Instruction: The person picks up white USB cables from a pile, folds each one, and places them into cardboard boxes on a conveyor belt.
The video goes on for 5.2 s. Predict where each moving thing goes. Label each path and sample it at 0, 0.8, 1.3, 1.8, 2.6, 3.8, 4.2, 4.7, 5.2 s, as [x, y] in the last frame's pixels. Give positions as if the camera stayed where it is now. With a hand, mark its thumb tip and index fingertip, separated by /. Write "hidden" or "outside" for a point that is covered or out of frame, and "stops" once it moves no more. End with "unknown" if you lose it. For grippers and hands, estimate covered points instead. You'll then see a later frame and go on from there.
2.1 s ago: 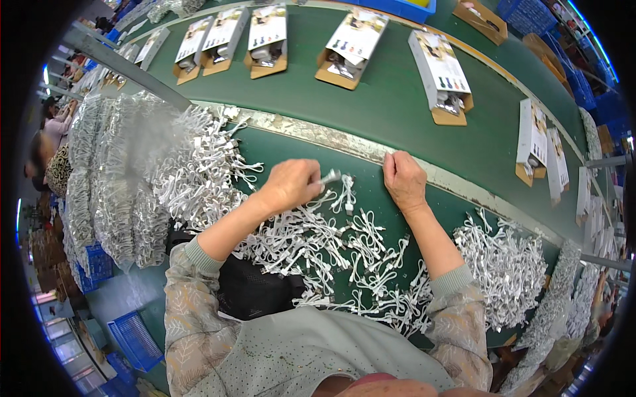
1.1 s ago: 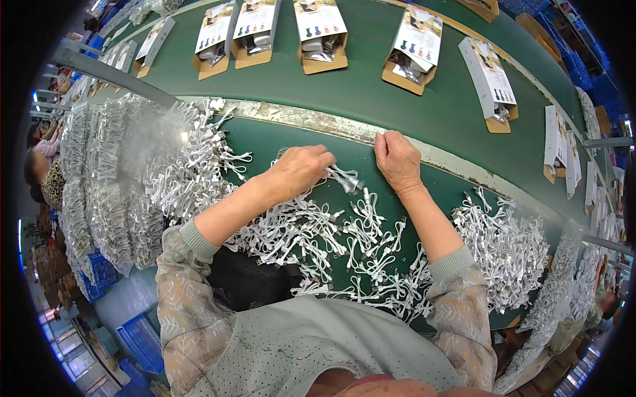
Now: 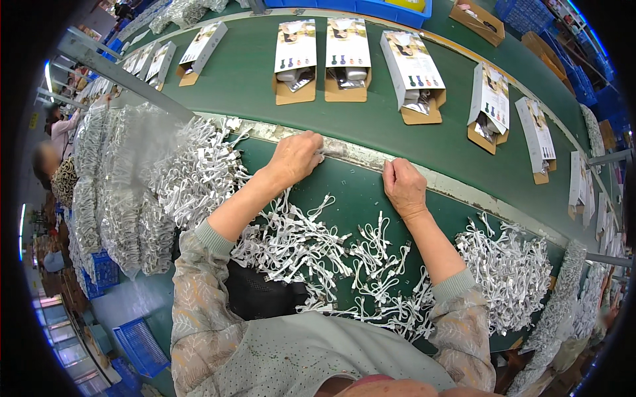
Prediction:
white USB cable: [331, 149] [357, 84] [401, 99] [401, 99] hidden hidden hidden hidden hidden
white USB cable: hidden hidden hidden hidden [292, 168] [405, 92] hidden hidden hidden
white USB cable: hidden hidden hidden hidden hidden [353, 179] [349, 92] [392, 99] hidden
white USB cable: hidden hidden hidden hidden hidden hidden [328, 180] [333, 177] [324, 79]
left hand: [314, 155]/[316, 150] [364, 81]/[366, 91] [293, 222]/[284, 184] [243, 175]/[237, 155] [294, 155]/[293, 156] [339, 180]/[334, 179] [345, 100]/[345, 104] [313, 173]/[316, 167] [312, 80]/[308, 83]

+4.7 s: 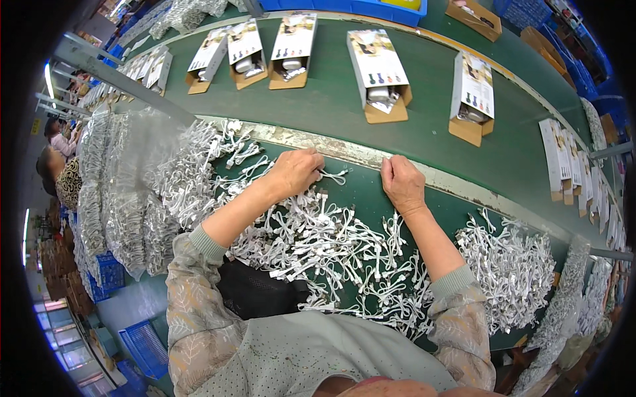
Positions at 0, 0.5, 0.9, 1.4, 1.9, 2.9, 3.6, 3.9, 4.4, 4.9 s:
white USB cable: [334, 177] [324, 80] [355, 82] [355, 82] [355, 82] [355, 82] hidden hidden hidden hidden
white USB cable: hidden hidden hidden [366, 191] [379, 83] [458, 107] [499, 126] hidden hidden hidden
white USB cable: hidden hidden hidden hidden [341, 150] [390, 147] [444, 110] [444, 110] [444, 110] hidden
white USB cable: hidden hidden hidden hidden [406, 157] [406, 157] [406, 157] [404, 153] [382, 104] [402, 112]
left hand: [315, 173]/[318, 167] [313, 81]/[309, 85] [380, 213]/[391, 210] [347, 199]/[343, 197] [373, 87]/[374, 90] [367, 157]/[360, 158] [400, 138]/[394, 129] [388, 164]/[385, 156] [332, 165]/[333, 157] [318, 210]/[322, 194]
right hand: [386, 162]/[393, 168] [386, 164]/[393, 170] [387, 161]/[393, 168] [387, 161]/[394, 168] [383, 162]/[390, 168] [463, 113]/[465, 116] [493, 122]/[500, 128] [415, 157]/[415, 144] [387, 116]/[391, 129] [340, 223]/[342, 215]

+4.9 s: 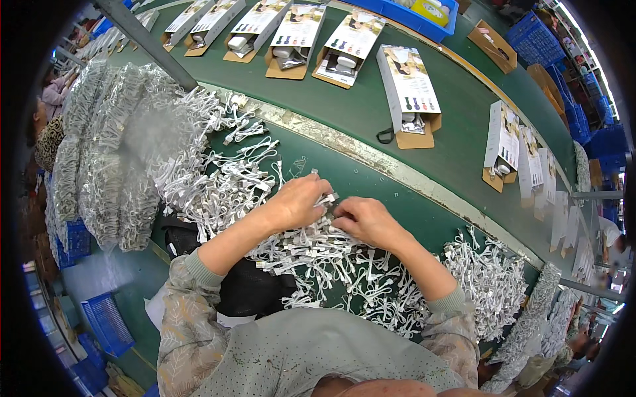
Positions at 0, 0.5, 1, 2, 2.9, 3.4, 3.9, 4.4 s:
white USB cable: [326, 200] [323, 166] [357, 90] [433, 120] hidden hidden hidden hidden
white USB cable: hidden [319, 212] [411, 107] hidden hidden hidden hidden hidden
white USB cable: hidden hidden hidden [385, 109] [444, 122] hidden hidden hidden
white USB cable: hidden hidden [318, 185] [329, 169] [370, 84] [370, 84] [370, 84] hidden
white USB cable: hidden hidden hidden hidden [347, 156] [319, 67] [362, 79] [362, 79]
left hand: [318, 205]/[323, 188] [314, 159]/[310, 157] [349, 98]/[343, 101] [311, 177]/[308, 175] [343, 153]/[334, 142] [310, 76]/[304, 76] [287, 136]/[269, 105] [256, 133]/[258, 120]
right hand: [338, 221]/[341, 212] [335, 219]/[337, 212] [407, 115]/[406, 121] [387, 117]/[384, 124] [388, 173]/[392, 176] [386, 176]/[390, 178] [389, 172]/[393, 175] [386, 170]/[391, 173]

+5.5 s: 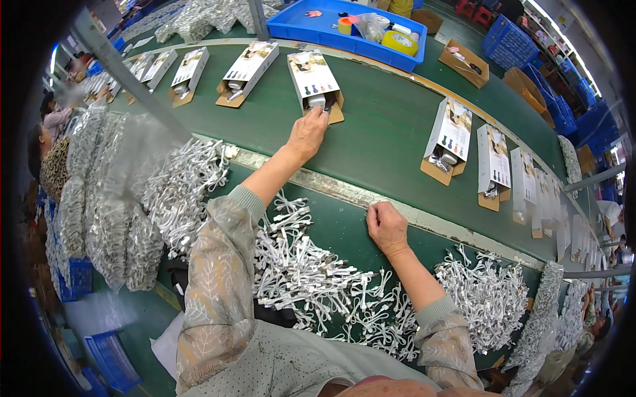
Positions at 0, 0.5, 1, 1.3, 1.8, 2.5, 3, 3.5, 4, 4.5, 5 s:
white USB cable: [326, 107] [356, 115] [383, 123] [383, 123] [383, 123] hidden hidden hidden hidden hidden hidden
white USB cable: hidden hidden [289, 202] [276, 204] [345, 123] [387, 135] hidden hidden hidden hidden hidden
white USB cable: hidden hidden hidden hidden hidden [289, 181] [341, 125] [373, 133] [373, 133] hidden hidden
white USB cable: hidden hidden hidden hidden hidden hidden hidden [281, 195] [300, 110] [319, 113] hidden
left hand: [323, 124]/[324, 120] [362, 121]/[367, 111] [281, 200]/[280, 194] [265, 209]/[262, 203] [341, 133]/[335, 131] [283, 191]/[277, 189] [333, 135]/[330, 129] [281, 197]/[276, 200] [293, 109]/[287, 109] [318, 118]/[317, 110] [267, 217]/[265, 218]
right hand: [373, 209]/[376, 212] [371, 212]/[375, 213] [374, 208]/[377, 210] [373, 208]/[376, 211] [372, 210]/[376, 212] [373, 207]/[377, 210] [372, 209]/[376, 211] [373, 207]/[377, 210] [374, 209]/[377, 211] [373, 208]/[377, 210] [322, 222]/[324, 216]

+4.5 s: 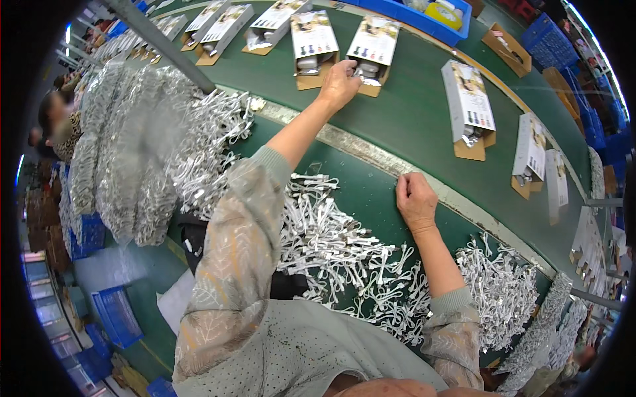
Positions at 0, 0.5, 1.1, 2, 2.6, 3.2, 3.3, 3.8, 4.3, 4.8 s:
white USB cable: hidden [308, 176] [328, 60] [381, 76] hidden hidden hidden hidden hidden hidden
white USB cable: hidden [332, 183] [411, 100] hidden hidden hidden hidden hidden hidden hidden
white USB cable: hidden hidden hidden [354, 172] [367, 102] [397, 105] [397, 105] hidden hidden hidden
white USB cable: hidden hidden hidden hidden [347, 167] [330, 170] [341, 165] [325, 147] [315, 85] [353, 90]
white USB cable: hidden hidden hidden hidden hidden [346, 187] [353, 189] [384, 90] [405, 93] [405, 93]
left hand: [355, 79]/[354, 70] [291, 175]/[289, 175] [321, 74]/[318, 76] [320, 176]/[324, 158] [337, 188]/[332, 185] [323, 158]/[339, 149] [322, 159]/[327, 154] [314, 159]/[309, 158] [308, 99]/[304, 99] [341, 192]/[344, 174]
right hand: [403, 179]/[407, 182] [349, 186]/[351, 181] [414, 104]/[420, 101] [379, 175]/[380, 183] [371, 120]/[365, 122] [365, 185]/[364, 173] [369, 199]/[368, 187] [384, 103]/[380, 104] [372, 151]/[383, 164] [377, 200]/[382, 196]

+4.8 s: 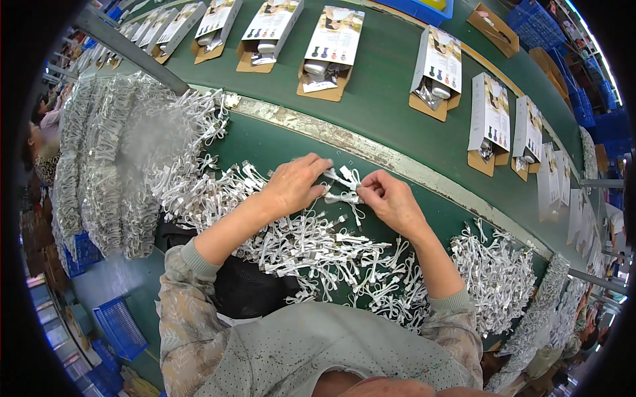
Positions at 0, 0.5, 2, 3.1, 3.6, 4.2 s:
white USB cable: [343, 181] [387, 146] [402, 99] hidden hidden hidden
white USB cable: [343, 198] [359, 198] [393, 192] [420, 100] hidden hidden
white USB cable: hidden hidden [354, 227] [330, 77] [360, 84] hidden
white USB cable: hidden hidden hidden hidden [379, 152] [347, 76]
left hand: [323, 187]/[325, 168] [343, 202]/[341, 188] [339, 224]/[338, 219] [330, 83]/[324, 67] [302, 197]/[314, 179] [287, 176]/[284, 175]
right hand: [362, 193]/[367, 188] [389, 162]/[382, 156] [400, 199]/[399, 202] [370, 243]/[378, 230] [381, 174]/[377, 167] [349, 80]/[345, 86]

